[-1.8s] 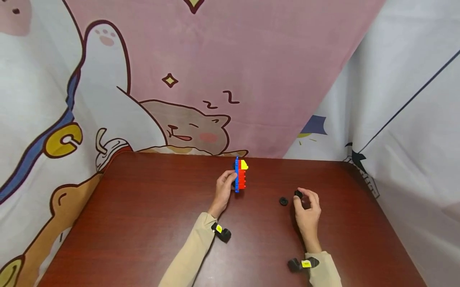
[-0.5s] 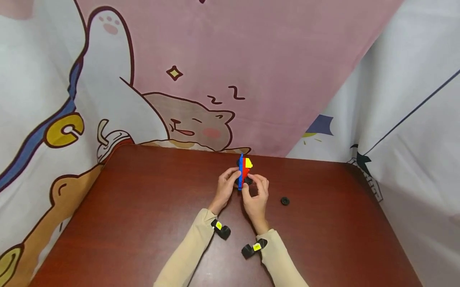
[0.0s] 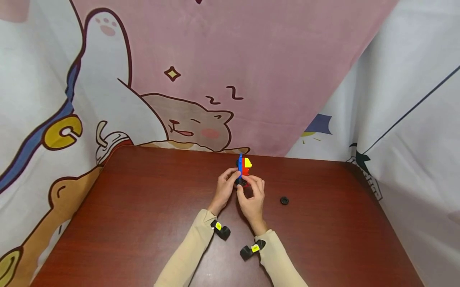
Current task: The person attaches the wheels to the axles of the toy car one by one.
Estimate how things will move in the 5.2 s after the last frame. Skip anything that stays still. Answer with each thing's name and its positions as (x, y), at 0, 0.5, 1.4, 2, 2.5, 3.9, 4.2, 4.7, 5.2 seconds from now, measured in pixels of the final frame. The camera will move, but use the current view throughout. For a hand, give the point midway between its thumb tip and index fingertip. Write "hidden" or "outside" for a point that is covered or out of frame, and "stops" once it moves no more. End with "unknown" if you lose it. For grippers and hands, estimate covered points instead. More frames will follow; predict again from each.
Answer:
left hand: (245, 171) (245, 171) (247, 176) (250, 176) stops
right hand: (246, 181) (244, 182) (254, 177) (254, 176) (254, 176) (255, 175) (258, 176) (256, 177) (263, 179)

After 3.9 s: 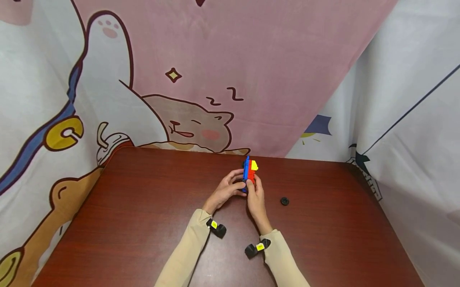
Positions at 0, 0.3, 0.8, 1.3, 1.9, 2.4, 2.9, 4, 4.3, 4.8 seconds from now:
black toy wheel: (285, 202) (285, 202) (285, 202) (285, 202) (285, 202) (285, 202) (285, 201) (275, 186) (269, 182) (264, 180)
right hand: (255, 176) (258, 176) (257, 178) (264, 179) (292, 193) (295, 199) (291, 201) (280, 187) (274, 183) (269, 181)

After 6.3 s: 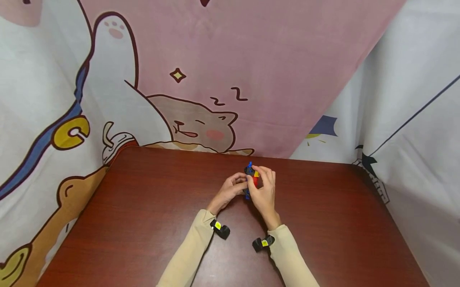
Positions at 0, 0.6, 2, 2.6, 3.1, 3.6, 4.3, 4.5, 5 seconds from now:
red, blue and yellow toy car: (252, 180) (249, 183) (248, 188) (248, 188) (245, 184) (243, 181) (247, 177) stops
black toy wheel: (247, 192) (244, 195) (242, 199) (242, 199) (240, 195) (237, 191) (239, 186) (240, 186) hidden
black toy wheel: (250, 171) (247, 174) hidden hidden hidden hidden (241, 167) stops
left hand: (255, 180) (250, 175) (252, 178) (253, 179) (247, 176) stops
right hand: (256, 173) (251, 175) (254, 173) (255, 173) (260, 173) (251, 182) (256, 177) stops

